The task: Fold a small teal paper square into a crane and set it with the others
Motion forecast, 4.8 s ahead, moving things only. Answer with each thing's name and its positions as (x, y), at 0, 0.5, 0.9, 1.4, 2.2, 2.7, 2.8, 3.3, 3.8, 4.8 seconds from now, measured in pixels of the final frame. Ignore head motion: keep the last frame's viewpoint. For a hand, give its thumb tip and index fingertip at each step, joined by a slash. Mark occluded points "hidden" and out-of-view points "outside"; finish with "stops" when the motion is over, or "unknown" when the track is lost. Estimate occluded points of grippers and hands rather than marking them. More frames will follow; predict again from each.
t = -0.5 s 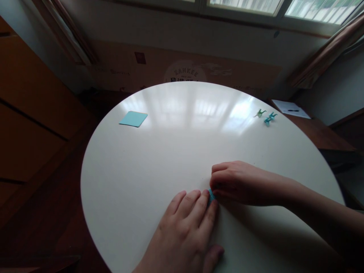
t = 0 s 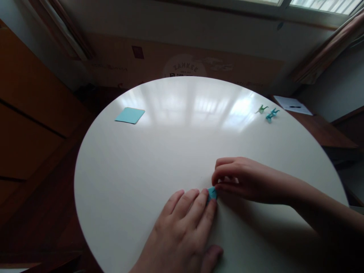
left hand: (220, 246)/(218, 201) (216, 238)/(218, 199) (219, 239)/(215, 198) (216, 241)/(216, 199) (218, 237)/(214, 198) (218, 237)/(214, 199) (217, 237)/(214, 199) (216, 237)/(215, 199) (217, 237)/(215, 200) (203, 228)/(211, 200)
right hand: (219, 188)/(219, 189) (219, 190)/(222, 188) (231, 193)/(220, 196) (230, 196)/(216, 192) (229, 196)/(215, 193) (233, 191)/(222, 187) (234, 189)/(224, 184) (229, 191)/(217, 185) (225, 197)/(213, 192) (223, 196)/(218, 196)

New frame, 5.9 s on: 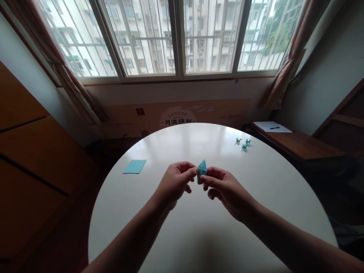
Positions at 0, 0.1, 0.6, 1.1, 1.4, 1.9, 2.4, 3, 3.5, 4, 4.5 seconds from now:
left hand: (201, 170)/(199, 176) (202, 171)/(200, 177) (200, 177)/(199, 184) (203, 180)/(201, 187) (203, 179)/(203, 188) (202, 178)/(201, 186) (203, 178)/(202, 184) (202, 177)/(202, 172) (204, 180)/(205, 181) (203, 179)/(204, 175) (202, 177)/(203, 179)
right hand: (200, 177)/(198, 178) (200, 175)/(200, 178) (201, 180)/(204, 185) (201, 179)/(204, 185) (203, 176)/(205, 183) (203, 176)/(203, 180) (204, 176)/(204, 177) (202, 179)/(201, 182) (204, 179)/(202, 182) (205, 177)/(201, 183) (207, 175)/(201, 181)

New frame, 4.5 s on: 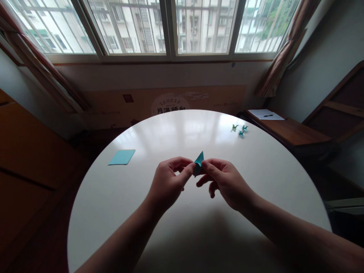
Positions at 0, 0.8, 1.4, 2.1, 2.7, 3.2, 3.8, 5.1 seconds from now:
partly folded teal paper crane: (198, 164) (195, 163) (198, 165) (198, 166) (200, 167) (194, 170) stops
left hand: (197, 166)/(197, 168) (195, 164)/(196, 167) (197, 166)/(198, 169) (196, 164)/(199, 172) (200, 170)/(200, 174) (195, 173)/(195, 175) (194, 175)/(194, 176) (195, 178)/(195, 181)
right hand: (202, 163)/(195, 170) (206, 158)/(197, 167) (201, 166)/(196, 169) (201, 166)/(199, 172) (200, 171)/(202, 174) (198, 174)/(199, 176) (201, 176)/(201, 178) (199, 177)/(199, 179)

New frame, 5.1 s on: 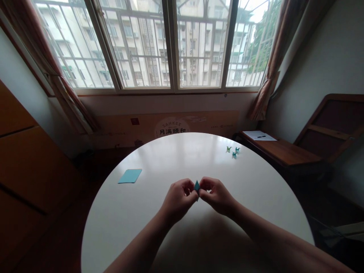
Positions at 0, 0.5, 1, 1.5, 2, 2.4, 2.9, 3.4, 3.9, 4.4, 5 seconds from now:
partly folded teal paper crane: (197, 188) (198, 186) (194, 181) (193, 180) (194, 180) (195, 179) (195, 178) (196, 179) (195, 181) stops
left hand: (196, 193)/(196, 196) (198, 187)/(196, 192) (194, 181)/(192, 187) (196, 184)/(189, 183) (192, 182)/(191, 182) (195, 183)/(196, 181) (195, 183)/(197, 181) (196, 185)/(196, 185) (191, 184)/(194, 181) (195, 185)/(198, 184) (193, 186)/(196, 187)
right hand: (199, 193)/(199, 195) (198, 188)/(198, 191) (196, 186)/(194, 183) (195, 186)/(201, 182) (197, 187)/(201, 188) (196, 188)/(199, 185) (197, 185)/(194, 182) (199, 179)/(194, 185) (199, 180)/(193, 186) (197, 183)/(191, 185) (196, 188)/(189, 184)

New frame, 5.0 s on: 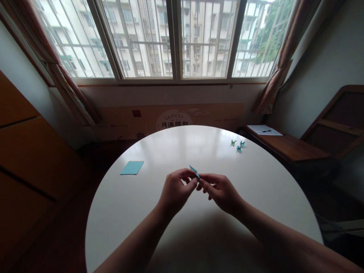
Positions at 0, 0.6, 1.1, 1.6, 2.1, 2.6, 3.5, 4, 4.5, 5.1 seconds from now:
partly folded teal paper crane: (196, 174) (196, 175) (197, 175) (200, 175) (199, 167) (203, 171) (197, 174) (197, 172) (200, 173) (201, 172)
left hand: (196, 179)/(199, 180) (195, 181)/(197, 183) (195, 179)/(196, 181) (197, 179)/(200, 179) (199, 179)/(201, 167) (201, 181)/(205, 171) (199, 176)/(197, 173) (200, 176)/(191, 177) (199, 172)/(196, 173) (202, 174)/(200, 170)
right hand: (199, 181)/(192, 177) (203, 182)/(193, 174) (201, 182)/(193, 175) (203, 178)/(195, 173) (204, 171)/(197, 173) (203, 174)/(204, 165) (204, 177)/(201, 176) (201, 181)/(200, 178) (205, 176)/(202, 175) (202, 180)/(201, 174)

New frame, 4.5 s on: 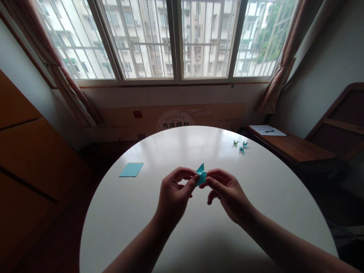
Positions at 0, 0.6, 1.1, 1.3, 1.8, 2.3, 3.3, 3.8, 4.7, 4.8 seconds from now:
left hand: (200, 176)/(197, 177) (203, 178)/(201, 173) (201, 181)/(203, 177) (200, 181)/(202, 177) (200, 179)/(199, 175) (204, 182)/(203, 173) (201, 177)/(197, 176) (206, 182)/(200, 169) (198, 185)/(202, 180) (196, 184)/(202, 179)
right hand: (206, 180)/(204, 179) (203, 184)/(203, 178) (205, 182)/(207, 180) (206, 181)/(208, 179) (205, 182)/(209, 177) (206, 179)/(210, 178) (201, 184)/(206, 176) (205, 182)/(210, 170) (201, 188)/(205, 179) (201, 187)/(204, 180)

